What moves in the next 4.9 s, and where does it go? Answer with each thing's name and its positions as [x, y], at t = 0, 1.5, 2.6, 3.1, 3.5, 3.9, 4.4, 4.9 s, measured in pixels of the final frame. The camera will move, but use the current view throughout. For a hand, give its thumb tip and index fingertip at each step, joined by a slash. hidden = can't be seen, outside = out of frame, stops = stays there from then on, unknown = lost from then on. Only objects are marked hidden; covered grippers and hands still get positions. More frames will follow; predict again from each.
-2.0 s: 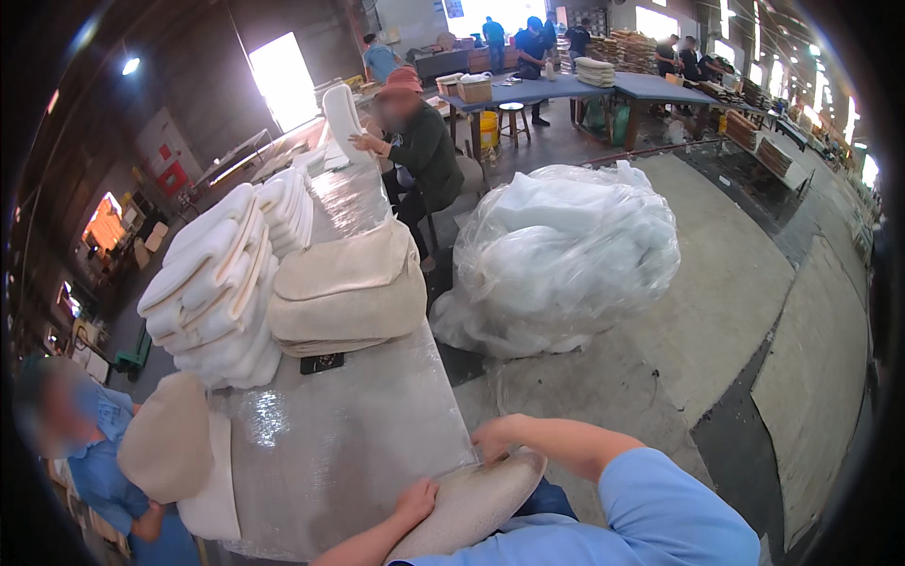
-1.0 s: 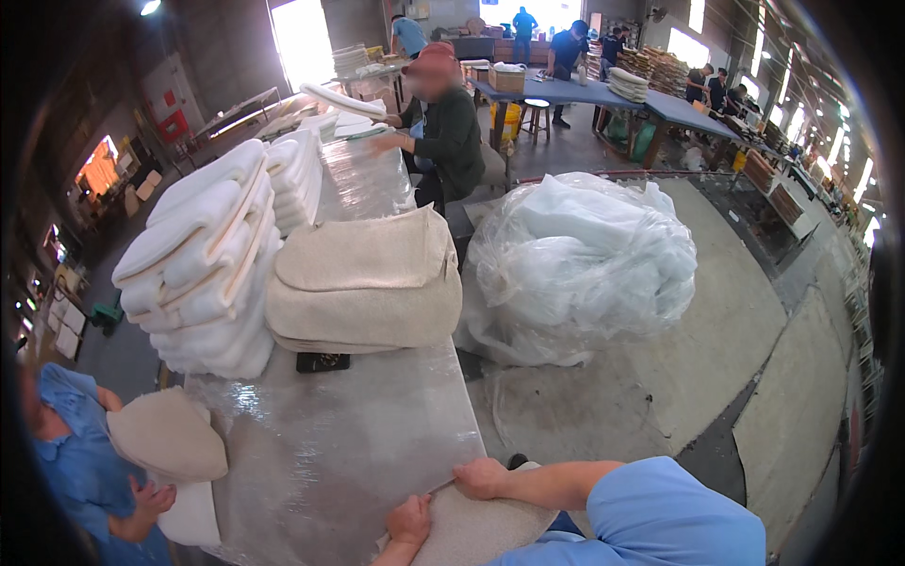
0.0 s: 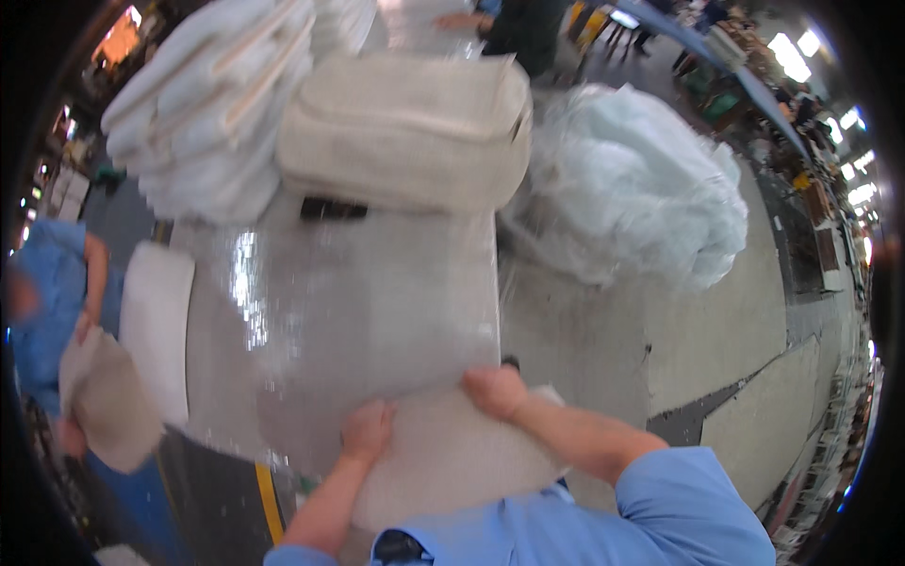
padded panel in beige fabric cover: [450, 456] [470, 437] [517, 438] [513, 438] [511, 434] [494, 435] [473, 434] [436, 413]
left hand: [392, 408]/[384, 416] [363, 468]/[362, 481] [366, 463]/[344, 464] [355, 444]/[339, 451] [353, 443]/[339, 452] [350, 457]/[340, 468] [355, 456]/[345, 469] [322, 382]/[322, 381]
right hand: [463, 389]/[468, 385] [523, 407]/[553, 417] [520, 406]/[547, 425] [516, 401]/[534, 414] [513, 399]/[530, 415] [515, 402]/[533, 413] [516, 398]/[535, 411] [534, 368]/[532, 370]

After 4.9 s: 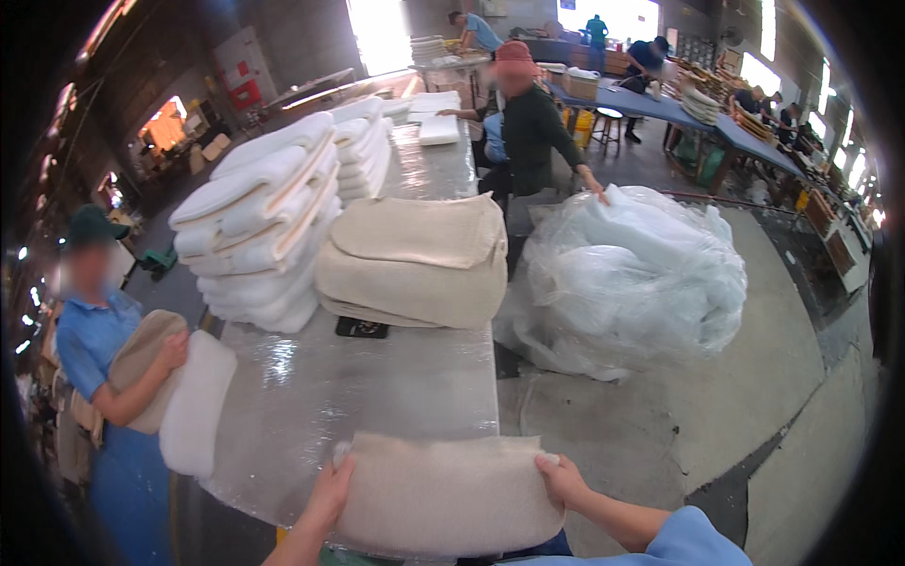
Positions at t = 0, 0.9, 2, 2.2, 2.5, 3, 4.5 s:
padded panel in beige fabric cover: [447, 495] [430, 454] [446, 491] [446, 491] [462, 484] [471, 490] [461, 513]
left hand: [348, 459]/[349, 463] [319, 355]/[348, 358] [372, 448]/[369, 445] [374, 439]/[378, 444] [407, 428]/[416, 440] [443, 445]/[477, 455] [415, 552]/[411, 525]
right hand: [538, 456]/[540, 461] [511, 485]/[506, 474] [558, 458]/[534, 460] [544, 456]/[531, 456] [541, 446]/[527, 449] [534, 437]/[516, 444] [543, 452]/[531, 458]

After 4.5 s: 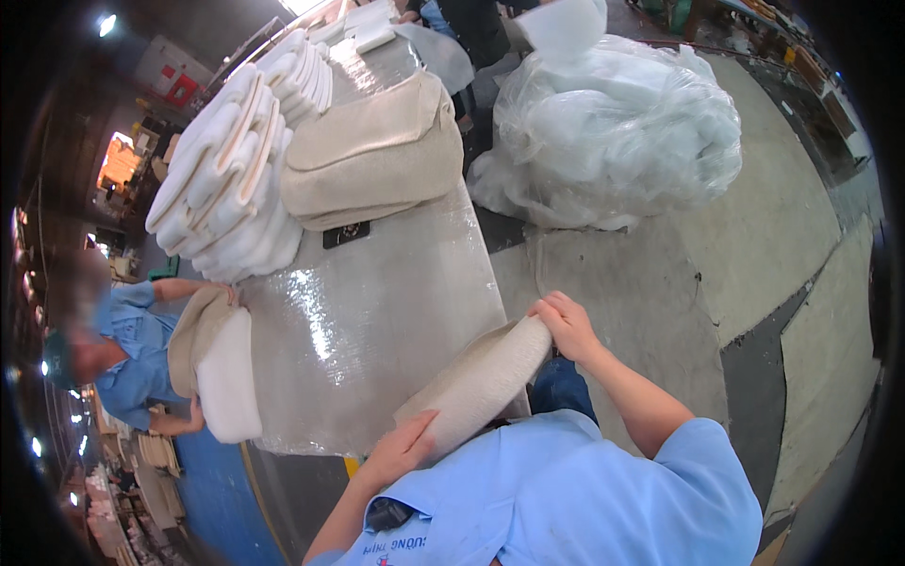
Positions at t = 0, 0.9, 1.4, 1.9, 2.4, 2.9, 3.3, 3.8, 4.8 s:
padded panel in beige fabric cover: [474, 386] [482, 406] [488, 408] [491, 405] [491, 408] [486, 402] [478, 403] [469, 398] [482, 415]
left hand: [438, 439]/[432, 411] [448, 362]/[443, 367] [449, 362]/[445, 371] [444, 362]/[438, 372] [439, 372]/[440, 385] [435, 362]/[434, 376] [420, 386]/[416, 401] [378, 417]/[368, 419] [410, 438]/[428, 462]
right hand: [540, 303]/[532, 313] [468, 355]/[468, 346] [465, 350]/[475, 347] [459, 351]/[471, 346] [452, 356]/[465, 352] [455, 349]/[466, 346] [474, 337]/[482, 333] [491, 314]/[491, 283] [528, 333]/[552, 324]

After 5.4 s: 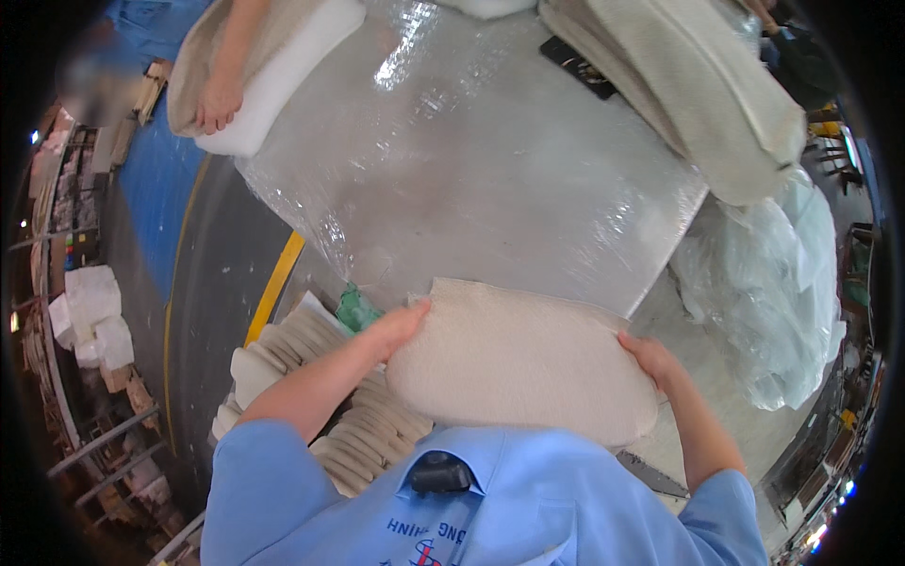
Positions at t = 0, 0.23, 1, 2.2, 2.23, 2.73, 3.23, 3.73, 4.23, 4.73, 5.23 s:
padded panel in beige fabric cover: [520, 362] [527, 339] [536, 359] [524, 361] [523, 363] [529, 362] [523, 360] [519, 362] [531, 360] [542, 362] [565, 340]
left hand: [428, 295]/[430, 321] [397, 267]/[413, 282] [553, 388]/[545, 353] [537, 291]/[520, 297] [537, 290]/[520, 295] [528, 283]/[504, 292] [528, 272]/[504, 278] [509, 285]/[491, 284] [510, 293]/[506, 274] [474, 406]/[506, 364] [485, 369]/[502, 308]
right hand: [620, 332]/[620, 350] [634, 314]/[616, 328] [641, 349]/[633, 340] [545, 304]/[554, 313] [547, 302]/[555, 309] [554, 278]/[556, 282] [550, 278]/[556, 282] [543, 288]/[551, 293] [563, 300]/[566, 284] [637, 356]/[626, 353] [686, 300]/[643, 304]

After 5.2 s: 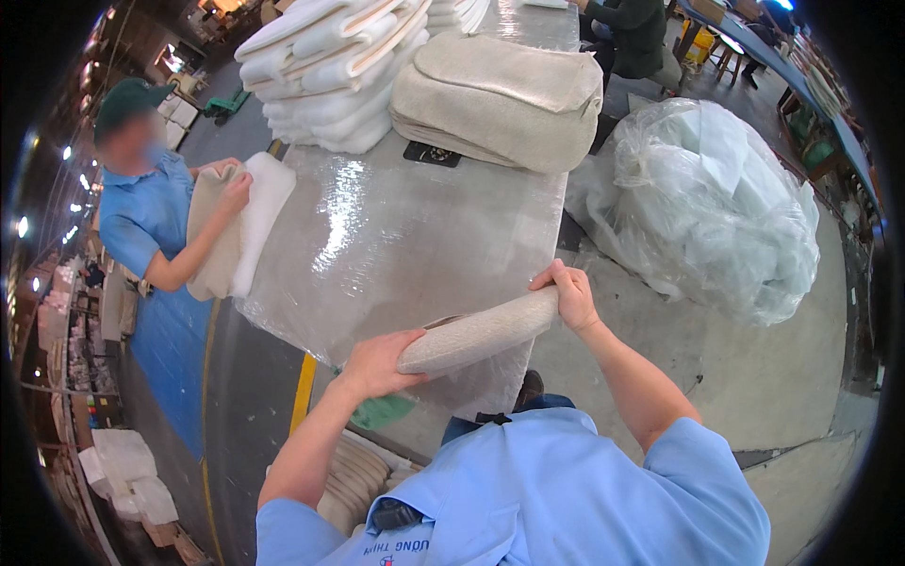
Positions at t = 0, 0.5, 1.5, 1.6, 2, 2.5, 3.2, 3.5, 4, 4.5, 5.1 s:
padded panel in beige fabric cover: [474, 335] [455, 323] [470, 365] [473, 357] [518, 331] [453, 284] [447, 307] [445, 312] [438, 310] [443, 330] [458, 334]
left hand: [424, 378]/[422, 331] [338, 327]/[353, 321] [365, 372]/[369, 357] [371, 365]/[366, 342] [423, 353]/[412, 312] [322, 216]/[337, 200] [391, 214]/[407, 209] [393, 224]/[402, 207] [391, 227]/[393, 207] [387, 246]/[395, 236] [341, 390]/[336, 390]
right hand: [553, 258]/[533, 285] [562, 270]/[536, 287] [575, 321]/[562, 326] [582, 320]/[564, 327] [618, 320]/[593, 310] [583, 352]/[564, 350] [407, 204]/[407, 200] [396, 218]/[393, 218] [412, 243]/[409, 243] [401, 252]/[385, 226] [418, 254]/[396, 214]

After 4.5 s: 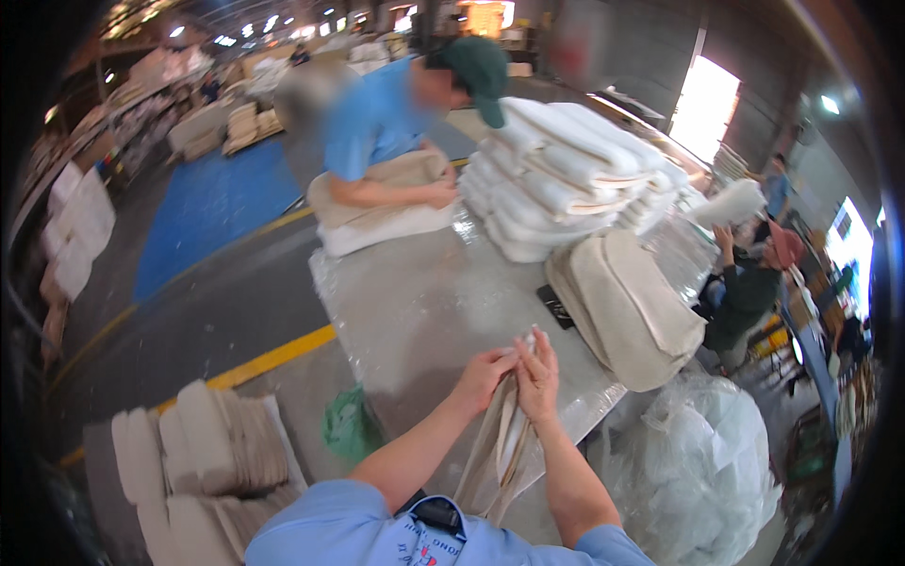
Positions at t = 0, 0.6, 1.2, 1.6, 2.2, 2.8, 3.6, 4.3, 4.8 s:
padded panel in beige fabric cover: [498, 436] [506, 446] [504, 422] [504, 432] [494, 428] [493, 423] [500, 401] [496, 382] [496, 384]
left hand: [514, 353]/[522, 350] [349, 403]/[342, 398] [480, 372]/[467, 360] [526, 362]/[519, 359] [512, 336]/[513, 341] [511, 328]/[507, 336] [505, 328]/[504, 330] [499, 319]/[489, 322] [494, 321]/[487, 327]
right hand: [516, 364]/[523, 339] [525, 374]/[537, 338] [544, 350]/[557, 333] [525, 325]/[522, 325] [520, 325]/[519, 325] [523, 328]/[524, 328] [514, 327]/[516, 321] [509, 317]/[507, 317] [507, 316]/[504, 317]

